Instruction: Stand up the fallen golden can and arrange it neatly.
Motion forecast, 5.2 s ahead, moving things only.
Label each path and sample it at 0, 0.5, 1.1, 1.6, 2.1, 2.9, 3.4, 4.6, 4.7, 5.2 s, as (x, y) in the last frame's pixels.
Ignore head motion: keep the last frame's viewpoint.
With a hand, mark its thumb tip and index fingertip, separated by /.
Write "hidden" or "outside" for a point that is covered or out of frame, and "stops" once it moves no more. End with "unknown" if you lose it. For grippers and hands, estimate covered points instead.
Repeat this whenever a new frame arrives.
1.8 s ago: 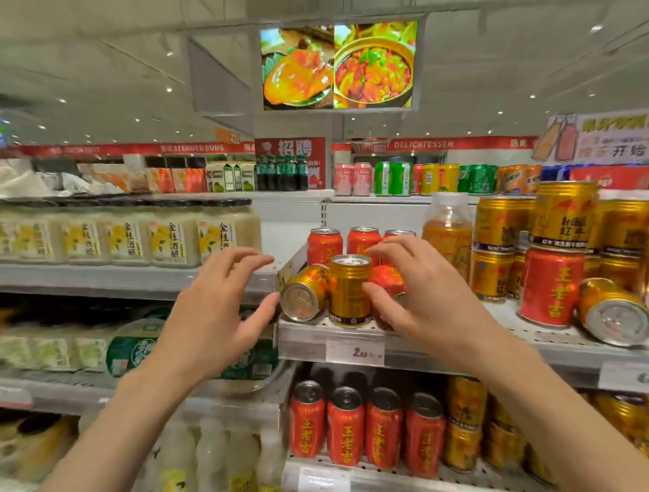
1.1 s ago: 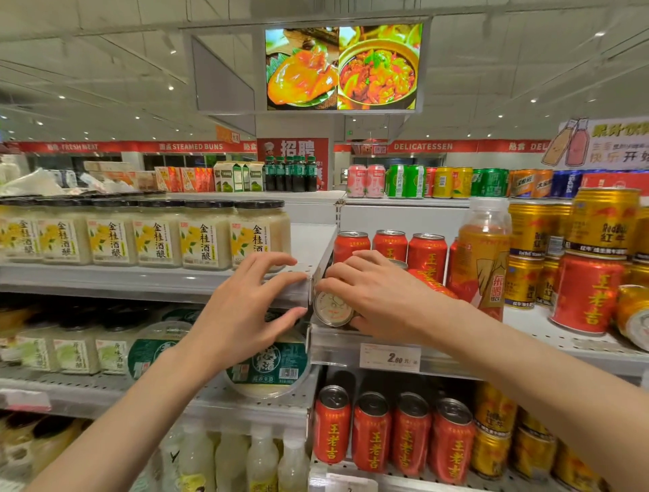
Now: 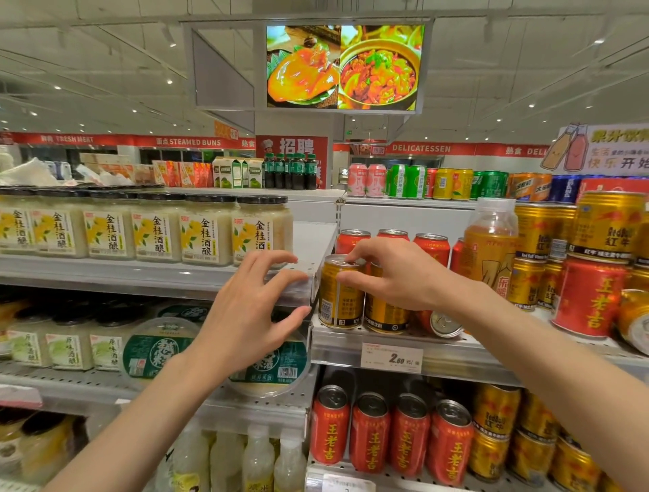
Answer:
red herbal tea can: (439, 321) (439, 321) (448, 306) (456, 286) (444, 288) (436, 288) stops
left hand: (308, 311)/(303, 275) (320, 314)/(314, 280) (376, 350)/(370, 332) (382, 349)/(372, 337) (381, 348)/(372, 336) (386, 349)/(377, 334) (367, 414)/(360, 384) outside outside/(642, 379) (643, 375)/(603, 355)
right hand: (339, 272)/(344, 257) (388, 263)/(386, 246) (427, 336)/(447, 290) (438, 298)/(452, 264) (443, 251)/(435, 243) (441, 289)/(448, 244) (481, 444)/(489, 406) outside outside outside

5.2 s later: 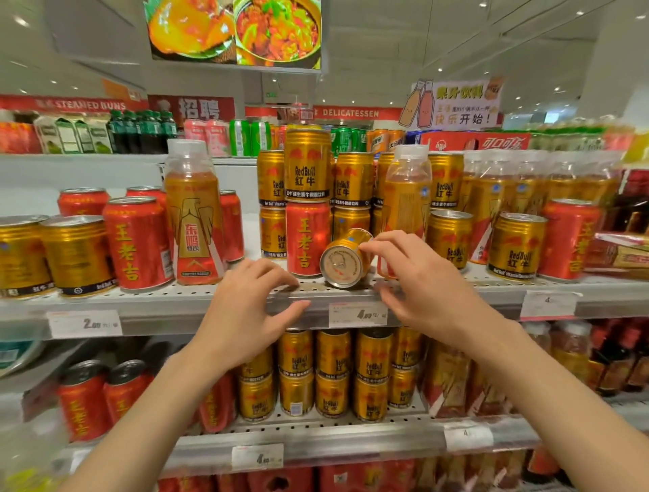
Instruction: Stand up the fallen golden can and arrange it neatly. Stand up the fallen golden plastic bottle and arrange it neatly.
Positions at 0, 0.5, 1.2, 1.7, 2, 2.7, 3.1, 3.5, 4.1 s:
golden Red Bull can: (347, 258) (345, 259) (345, 251) (349, 244) stops
left hand: (308, 301)/(297, 288) (310, 297)/(298, 284) (308, 298)/(298, 283) (306, 301)/(297, 285) (305, 337)/(300, 297) (413, 401)/(403, 377) (539, 381)/(524, 359) (588, 331)/(576, 308) (570, 297)/(555, 285)
right hand: (379, 289)/(364, 246) (355, 276)/(323, 228) (334, 260)/(350, 213) (343, 269)/(371, 208) (366, 340)/(369, 289) (512, 397)/(508, 378) (621, 384)/(609, 368) outside outside

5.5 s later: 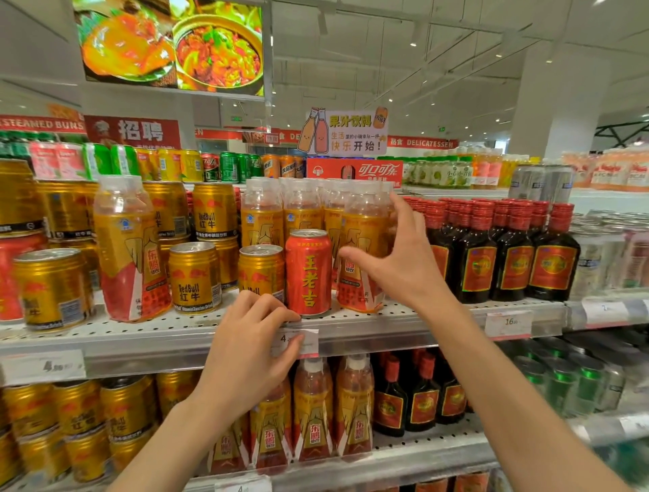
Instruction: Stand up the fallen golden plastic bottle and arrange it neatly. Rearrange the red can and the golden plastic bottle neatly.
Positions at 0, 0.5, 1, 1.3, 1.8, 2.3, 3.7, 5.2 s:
golden plastic drink bottle: (365, 249) (370, 245) (371, 236) stops
red herbal tea can: (308, 272) (308, 272) (308, 272) (308, 272) (308, 272) (315, 272) (7, 388) outside
left hand: (301, 340)/(296, 321) (303, 337)/(296, 320) (272, 363)/(270, 331) (220, 413)/(217, 377) (198, 341)/(200, 307) (202, 345)/(203, 309) outside outside
right hand: (342, 247)/(391, 189) (351, 262)/(395, 210) (369, 346)/(386, 307) (338, 406)/(349, 379) (301, 283)/(332, 237) (293, 264)/(335, 248) outside/(42, 375) outside

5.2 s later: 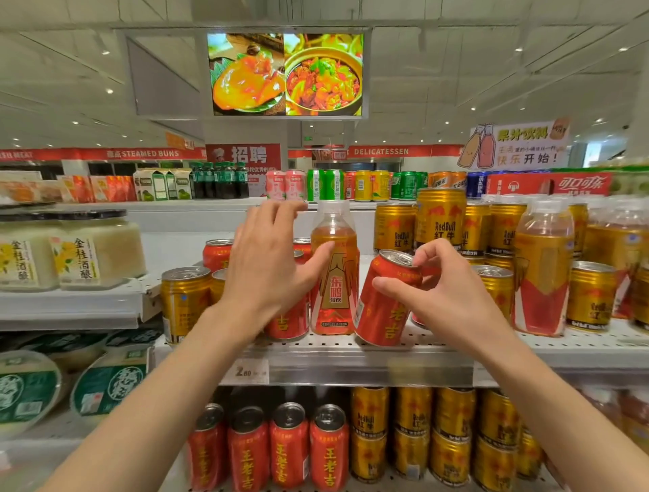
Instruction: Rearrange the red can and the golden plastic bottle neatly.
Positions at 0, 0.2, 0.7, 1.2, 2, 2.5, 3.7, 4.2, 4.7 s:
red herbal tea can: (387, 297) (393, 298) (409, 301) (381, 297) (326, 285) stops
golden plastic drink bottle: (334, 269) (333, 269) (343, 268) (313, 275) (287, 298) (296, 346) outside outside outside
left hand: (334, 241)/(307, 208) (356, 241)/(319, 206) (368, 233)/(333, 200) (335, 228)/(313, 201) (311, 256)/(281, 223) (297, 309)/(278, 270) outside outside outside
right hand: (376, 278)/(411, 265) (383, 277)/(417, 264) (402, 279)/(434, 263) (369, 275)/(396, 255) (333, 273)/(342, 275) (284, 421)/(295, 352) outside outside outside

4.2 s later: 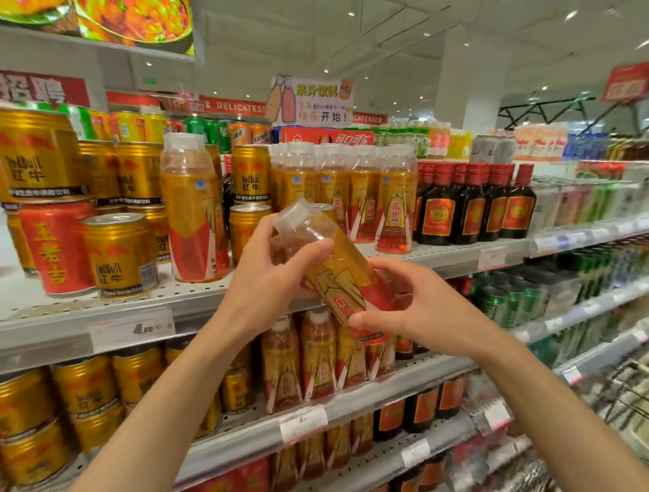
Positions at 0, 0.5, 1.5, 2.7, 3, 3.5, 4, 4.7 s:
golden plastic drink bottle: (337, 274) (361, 204) (364, 196) stops
golden Red Bull can: (324, 214) (324, 214) (313, 235) (316, 237) (300, 249) (241, 247) (240, 199) (263, 214)
left hand: (328, 242)/(311, 217) (326, 200)/(317, 182) (326, 230)/(318, 196) (300, 277)/(274, 254) (315, 283)/(288, 241) (225, 286)/(199, 248) (235, 236)/(203, 209) (222, 178)/(176, 164)
right hand: (349, 317)/(349, 265) (360, 237)/(379, 205) (366, 232)/(379, 231) (342, 214)/(360, 227) (333, 222)/(347, 236) (248, 213)/(268, 231) (235, 153)/(261, 167) (256, 167)/(281, 178)

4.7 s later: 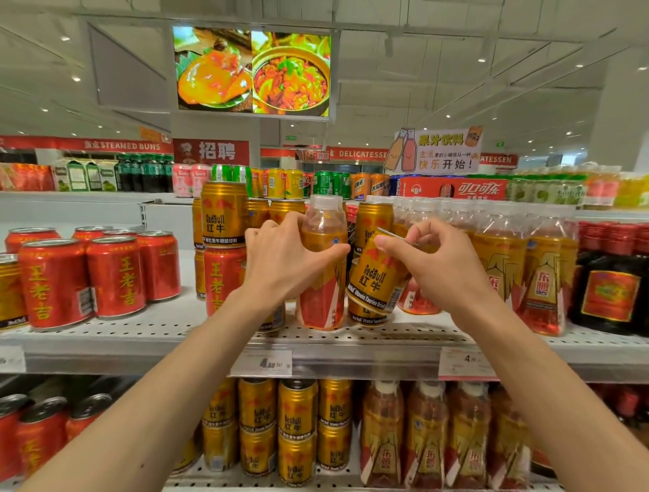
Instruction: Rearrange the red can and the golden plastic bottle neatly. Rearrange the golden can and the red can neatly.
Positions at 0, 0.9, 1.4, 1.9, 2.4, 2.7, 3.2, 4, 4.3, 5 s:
golden Red Bull can: (379, 272) (321, 290) (327, 296) stops
golden plastic drink bottle: (323, 264) (250, 294) (279, 298) (398, 276) (441, 270) (438, 269) (440, 268) (401, 271) stops
left hand: (348, 239)/(310, 223) (271, 264)/(243, 235) (293, 264)/(269, 242) (417, 242)/(385, 218) (356, 289)/(353, 269) (334, 292)/(340, 272) (334, 294)/(342, 276) (186, 389)/(190, 368) (167, 379)/(170, 361) (201, 272)/(193, 244)
right hand: (382, 233)/(405, 243) (300, 270)/(322, 264) (313, 287)/(317, 268) (390, 304)/(412, 249) (424, 283)/(466, 249) (414, 296)/(470, 248) (427, 302)/(467, 263) (290, 400)/(288, 393) (260, 387)/(256, 381) (226, 233)/(242, 213)

